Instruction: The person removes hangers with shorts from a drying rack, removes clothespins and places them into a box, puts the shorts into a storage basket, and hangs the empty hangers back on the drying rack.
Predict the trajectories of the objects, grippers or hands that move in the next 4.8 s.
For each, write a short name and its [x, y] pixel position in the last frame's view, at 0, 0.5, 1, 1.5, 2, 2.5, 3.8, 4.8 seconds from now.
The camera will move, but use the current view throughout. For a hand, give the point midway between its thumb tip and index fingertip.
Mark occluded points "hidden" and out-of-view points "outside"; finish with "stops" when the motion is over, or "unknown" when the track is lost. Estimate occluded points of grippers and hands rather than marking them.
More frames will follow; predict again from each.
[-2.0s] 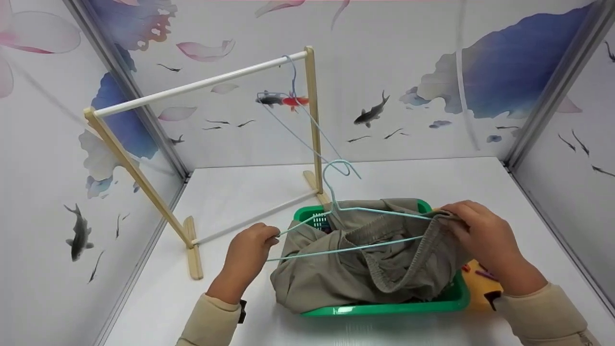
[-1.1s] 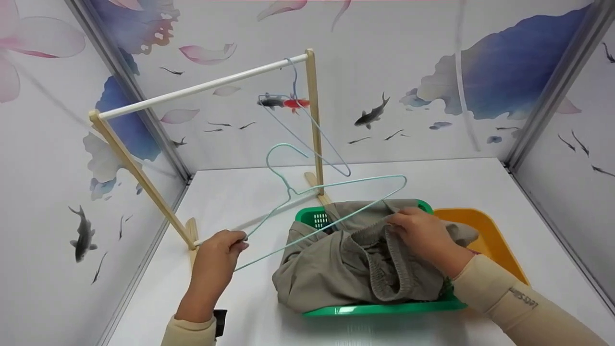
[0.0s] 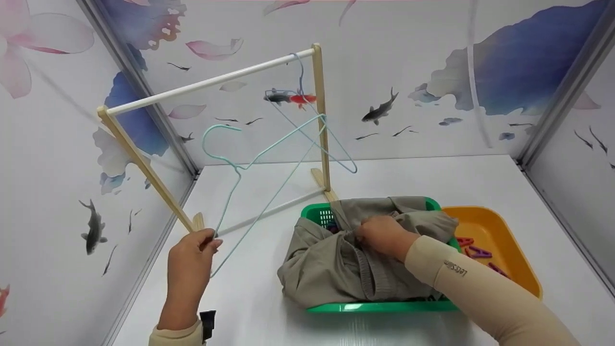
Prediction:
mint green wire hanger: [258, 178] [244, 173] [244, 171] [247, 165] [252, 162] [253, 156] [264, 135] [267, 123]
left hand: [225, 239] [226, 234] [239, 229] [249, 223] [261, 214] [269, 205] [286, 177] [290, 158]
right hand: [366, 241] [366, 236] [366, 229] [396, 228] [460, 241] [469, 256] [464, 265] [464, 265]

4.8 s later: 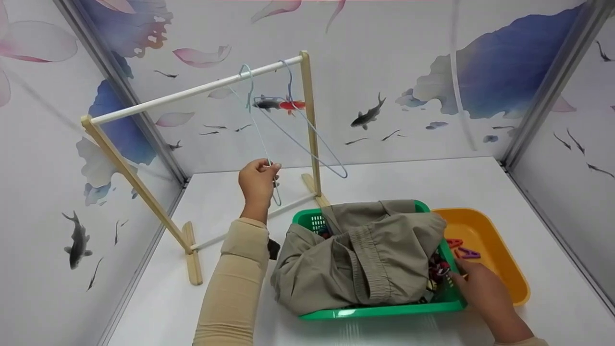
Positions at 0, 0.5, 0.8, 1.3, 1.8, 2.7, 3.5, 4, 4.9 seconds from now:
left hand: [281, 165] [283, 165] [285, 165] [289, 163] [291, 162] [287, 165] [274, 218] [287, 259] [296, 250]
right hand: [454, 266] [454, 266] [455, 267] [455, 266] [455, 266] [454, 265] [458, 246] [446, 224] [419, 210]

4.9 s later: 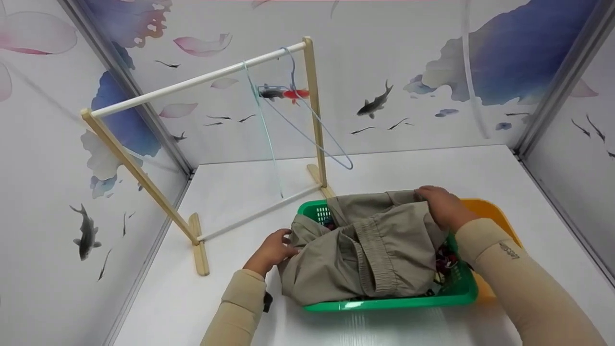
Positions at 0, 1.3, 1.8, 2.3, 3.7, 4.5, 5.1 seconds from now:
khaki shorts: [363, 247] [362, 246] [366, 247] [379, 242] [372, 256] stops
left hand: [301, 242] [303, 243] [310, 237] [329, 222] [346, 257] [352, 248] [350, 250]
right hand: [427, 201] [416, 197] [420, 195] [412, 195] [402, 276] [400, 273] [396, 270]

